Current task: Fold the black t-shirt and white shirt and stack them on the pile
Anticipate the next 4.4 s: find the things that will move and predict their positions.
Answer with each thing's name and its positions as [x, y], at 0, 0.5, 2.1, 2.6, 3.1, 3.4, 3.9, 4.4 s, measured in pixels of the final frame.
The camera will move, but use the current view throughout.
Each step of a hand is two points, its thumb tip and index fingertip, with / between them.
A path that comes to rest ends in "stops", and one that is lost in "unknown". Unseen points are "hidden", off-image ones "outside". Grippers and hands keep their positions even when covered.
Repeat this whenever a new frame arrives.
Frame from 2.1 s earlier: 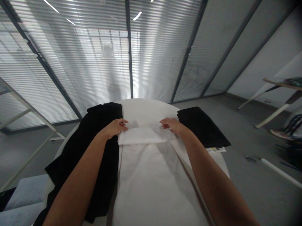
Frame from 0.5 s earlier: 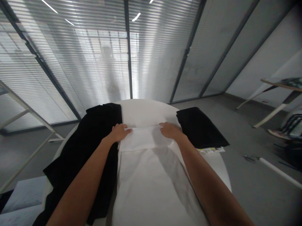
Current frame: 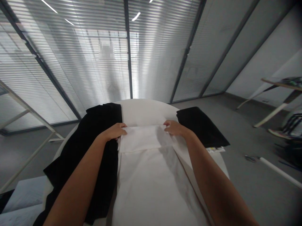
white shirt: [152, 176] [151, 171] [148, 172] [147, 171] [149, 171] [149, 171] [150, 168] [148, 147]
left hand: [127, 133]/[129, 131] [129, 126]/[128, 123] [141, 132]/[138, 125] [140, 131]/[135, 126] [133, 129]/[131, 128] [127, 129]/[129, 127] [125, 130]/[127, 127] [125, 118]/[127, 115]
right hand: [166, 130]/[163, 126] [164, 121]/[164, 118] [145, 132]/[145, 124] [151, 129]/[154, 124] [164, 124]/[164, 125] [162, 126]/[164, 126] [163, 124]/[164, 122] [166, 114]/[168, 111]

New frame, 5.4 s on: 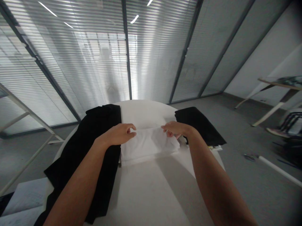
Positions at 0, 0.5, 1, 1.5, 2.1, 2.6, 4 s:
left hand: [135, 133]/[136, 132] [151, 142]/[146, 131] [143, 148]/[137, 135] [123, 134]/[124, 136] [124, 133]/[122, 131] [125, 132]/[125, 131] [142, 150]/[141, 136]
right hand: [160, 128]/[163, 131] [151, 128]/[152, 124] [151, 140]/[151, 130] [162, 133]/[165, 127] [168, 130]/[168, 132] [169, 130]/[169, 128] [163, 134]/[164, 126]

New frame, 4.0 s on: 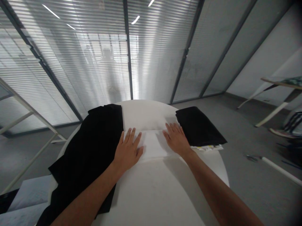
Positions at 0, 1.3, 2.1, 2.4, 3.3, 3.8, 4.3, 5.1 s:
white shirt: [151, 145] [156, 162] [195, 131] [203, 124] stops
left hand: [143, 148]/[143, 134] [126, 138]/[127, 132] [123, 139]/[123, 133] [124, 139]/[123, 133] [123, 139]/[123, 134] [123, 139]/[123, 134] [98, 133]/[97, 131] [105, 132]/[109, 128]
right hand: [163, 133]/[165, 125] [157, 146]/[156, 145] unknown

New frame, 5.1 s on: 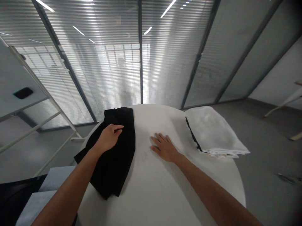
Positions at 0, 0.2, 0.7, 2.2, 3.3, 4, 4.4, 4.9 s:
black t-shirt with pink lettering: [111, 156] [110, 147] [116, 143] [130, 152] [134, 160] [135, 166] [138, 160] [139, 161]
left hand: [121, 130]/[123, 127] [140, 126]/[144, 126] [137, 144]/[137, 139] [121, 147]/[123, 143] [125, 156]/[129, 151] [128, 144]/[127, 137] [113, 123]/[113, 125] [113, 128]/[111, 123]
right hand: [152, 147]/[151, 138] [153, 146]/[152, 139] [158, 140]/[156, 134] [161, 145]/[154, 138] [160, 137]/[161, 138] [161, 145]/[150, 140] unknown

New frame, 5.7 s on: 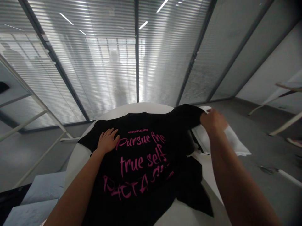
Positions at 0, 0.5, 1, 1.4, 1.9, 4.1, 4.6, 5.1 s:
left hand: [119, 136]/[117, 130] [119, 137]/[119, 131] [124, 140]/[124, 133] [124, 139]/[126, 133] [103, 129]/[104, 125] [101, 115]/[98, 108] [127, 126]/[129, 118] [119, 129]/[117, 123]
right hand: [204, 114]/[206, 111] [155, 126]/[155, 121] [150, 140]/[151, 132] [144, 125]/[147, 121] [142, 131]/[144, 125] unknown

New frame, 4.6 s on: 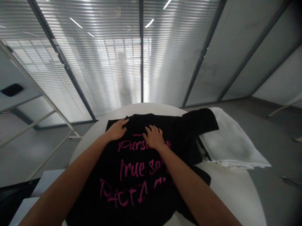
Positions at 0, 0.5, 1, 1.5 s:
left hand: [126, 128]/[130, 120] [120, 130]/[118, 124] [126, 129]/[124, 122] [123, 129]/[121, 122]
right hand: [144, 133]/[146, 127] [144, 133]/[146, 127] [142, 132]/[141, 127] [158, 122]/[156, 118]

